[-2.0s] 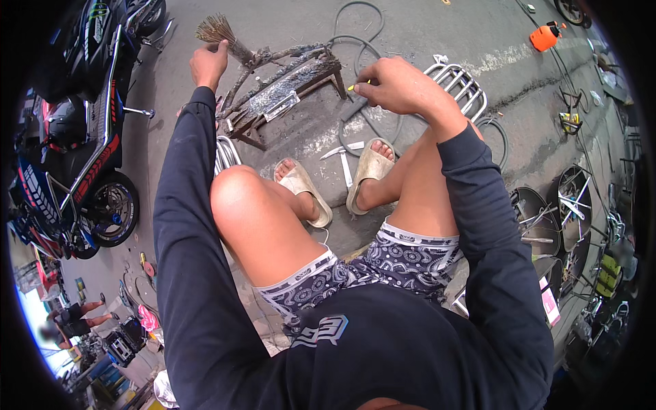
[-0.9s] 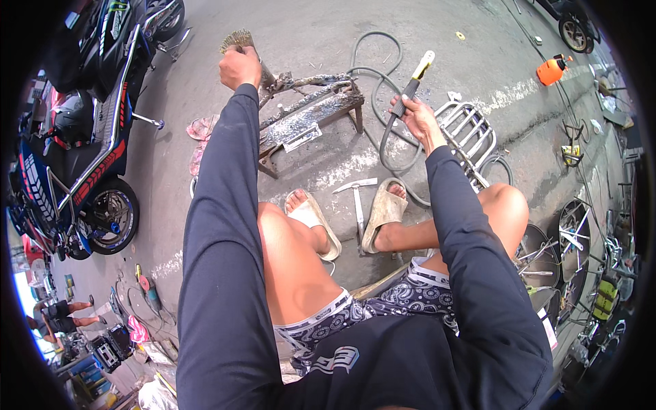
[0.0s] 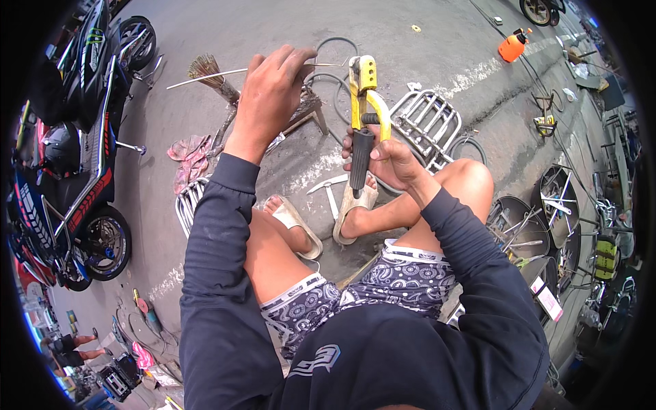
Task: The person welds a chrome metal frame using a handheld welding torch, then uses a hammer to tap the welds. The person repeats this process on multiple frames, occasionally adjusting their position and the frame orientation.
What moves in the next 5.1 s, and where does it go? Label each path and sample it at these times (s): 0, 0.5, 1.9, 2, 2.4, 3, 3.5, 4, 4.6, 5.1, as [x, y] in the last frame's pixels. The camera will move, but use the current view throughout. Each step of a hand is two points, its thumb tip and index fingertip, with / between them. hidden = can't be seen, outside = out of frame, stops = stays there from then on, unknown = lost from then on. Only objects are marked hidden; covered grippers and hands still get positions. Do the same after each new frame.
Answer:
yellow welding electrode holder: [363, 111] [368, 120] [371, 121] [376, 121] [367, 125] [352, 132] stops
thin welding rod: [246, 70] [255, 65] [284, 70] [296, 70] [352, 86] [350, 99] stops
chrome tube frame: [423, 123] [423, 123] [423, 123] [423, 123] [423, 123] [424, 117] [419, 118] [355, 75] [257, 110] [245, 107]
left hand: [308, 72]/[320, 55] [314, 77]/[331, 69] [304, 77]/[307, 69] [269, 69]/[266, 64] [281, 98]/[271, 90] [296, 179]/[296, 150] [300, 152]/[295, 129] [289, 55]/[280, 47] [215, 79]/[217, 79] [214, 83]/[215, 84]
right hand: [377, 147]/[348, 127] [379, 147]/[355, 136] [369, 139]/[363, 141] [374, 135]/[369, 139] [356, 115]/[356, 122] [428, 120]/[440, 123] [436, 104]/[440, 111] [348, 88]/[364, 82] [329, 245]/[338, 249] [484, 216]/[489, 214]

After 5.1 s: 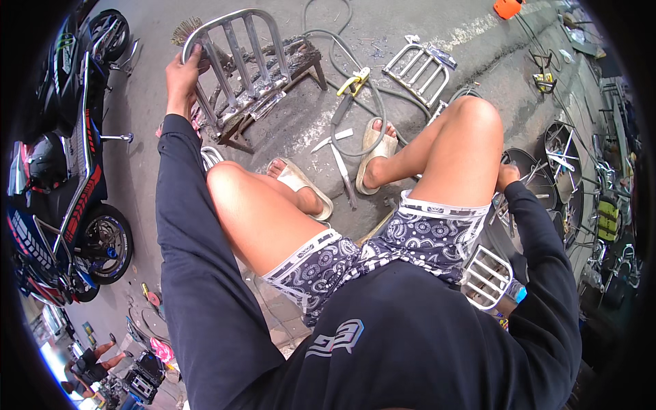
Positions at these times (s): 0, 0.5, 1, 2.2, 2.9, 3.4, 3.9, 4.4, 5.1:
chrome tube frame: [238, 68] [236, 68] [244, 97] [300, 69] [300, 69] [255, 85] [258, 86] [245, 53] [262, 64]
steel chipping hammer: [339, 159] [339, 159] [339, 159] hidden hidden [338, 158] [338, 157] [343, 170] [290, 108]
left hand: [202, 48]/[202, 49] [194, 54]/[196, 54] [210, 85]/[196, 91] [418, 148]/[447, 116] [407, 136]/[416, 116] [224, 77]/[200, 93] [219, 103]/[214, 112] [209, 43]/[205, 40] [235, 38]/[236, 25]
right hand: [494, 166]/[498, 164] [516, 126]/[515, 136] [493, 85]/[491, 77] [379, 131]/[373, 122] [349, 142]/[342, 130] [351, 165]/[353, 164] [344, 178]/[349, 169] [321, 159]/[326, 168] [303, 141]/[307, 137]

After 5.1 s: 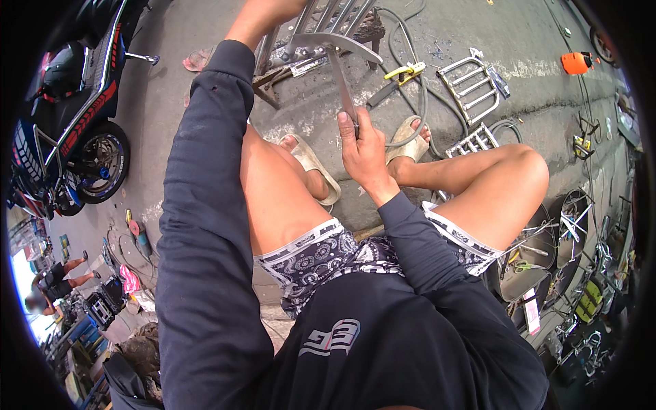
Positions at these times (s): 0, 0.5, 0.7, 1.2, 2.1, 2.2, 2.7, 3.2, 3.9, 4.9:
chrome tube frame: [323, 20] [326, 29] [327, 30] [298, 30] [297, 6] [311, 15] [302, 33] [294, 35] [287, 33] [288, 36]
steel chipping hammer: [341, 79] [331, 85] [327, 81] [353, 92] [391, 88] [372, 81] [336, 77] [313, 70] [354, 78] [326, 73]
right hand: [341, 118]/[346, 114] [334, 121]/[341, 115] [333, 119]/[339, 113] [336, 126]/[336, 125] [369, 131]/[368, 122] [367, 125]/[370, 119] [336, 118]/[340, 110] [319, 105]/[323, 103] [333, 109]/[333, 111] [328, 102]/[334, 104]

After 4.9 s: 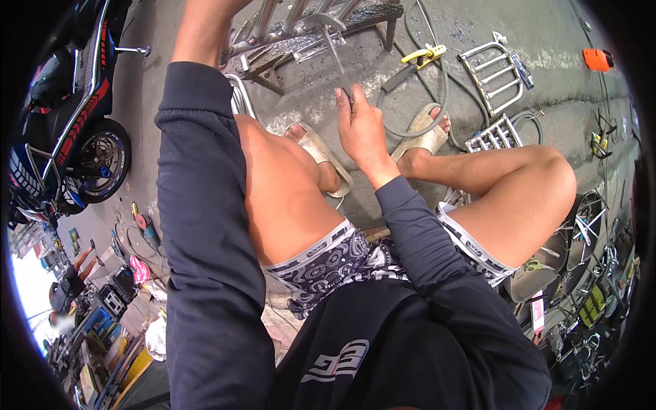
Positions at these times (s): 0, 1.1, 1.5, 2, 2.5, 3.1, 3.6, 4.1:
chrome tube frame: [287, 18] [301, 7] outside [407, 21] [408, 25] [425, 27] [412, 14] [396, 14]
steel chipping hammer: [336, 58] [374, 44] [453, 55] [606, 121] [581, 96] [588, 112] [587, 103] [583, 98]
right hand: [339, 93]/[346, 93] [365, 77]/[370, 82] [424, 71]/[417, 83] [573, 89]/[573, 96] [557, 82]/[555, 86] [565, 101]/[568, 107] [556, 102]/[563, 107] [554, 102]/[558, 106]

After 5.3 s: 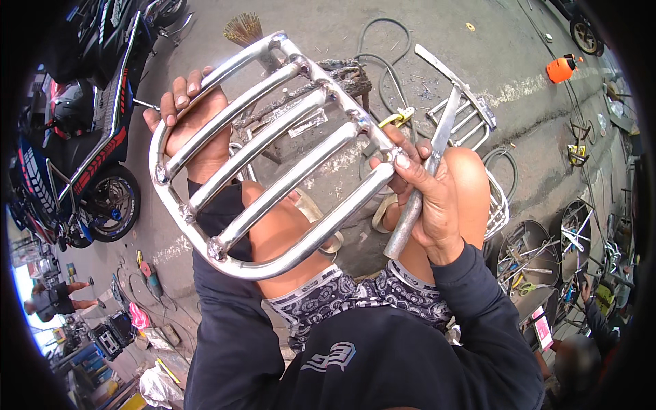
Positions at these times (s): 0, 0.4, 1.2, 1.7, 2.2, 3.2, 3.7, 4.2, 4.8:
chrome tube frame: [269, 152] [253, 153] [258, 170] [267, 161] [264, 166] [269, 163] [302, 119] [286, 97] [277, 102]
steel chipping hammer: [445, 125] [426, 128] [417, 131] [428, 133] [421, 133] [416, 140] [455, 126] [407, 116] [344, 133]
left hand: [142, 111]/[167, 127] [130, 125]/[148, 147] [111, 117]/[129, 143] [120, 110]/[136, 134] [127, 98]/[141, 129] [178, 76]/[204, 75] [152, 103]/[207, 40] [273, 62]/[280, 23] [270, 50]/[273, 22]
right hand: [403, 160]/[421, 150] [382, 188]/[408, 162] [381, 194]/[403, 159] [388, 208]/[408, 165] [383, 206]/[402, 168] [402, 174]/[407, 151] [423, 162]/[437, 148] [396, 145]/[393, 157] [344, 155]/[349, 161]

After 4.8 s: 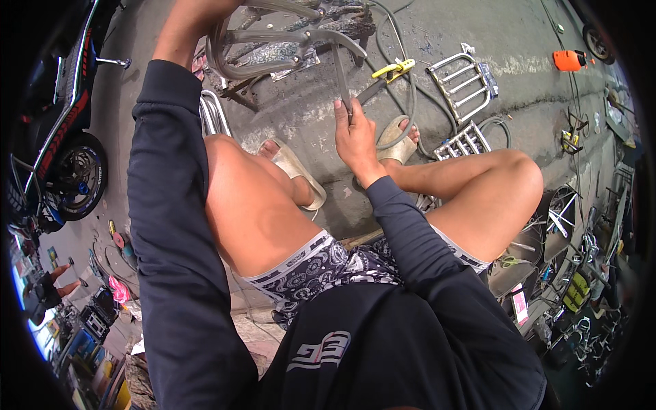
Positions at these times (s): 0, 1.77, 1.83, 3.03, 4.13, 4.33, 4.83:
yellow welding electrode holder: [388, 74] [388, 74] [388, 74] [388, 74] [389, 77] [391, 78] [444, 66]
thin welding rod: hidden hidden hidden hidden [399, 38] [399, 39] [464, 11]
chrome tube frame: [264, 34] [272, 22] [274, 26] [341, 69] [244, 25] [241, 29] [227, 29]
steel chipping hammer: [341, 78] [383, 68] [394, 70] [482, 90] [318, 138] stops
right hand: [340, 103]/[344, 111] [349, 93]/[350, 110] [363, 88]/[360, 110] [427, 126]/[445, 122] [388, 78]/[382, 90] [384, 64]/[379, 80] [439, 48]/[438, 59]

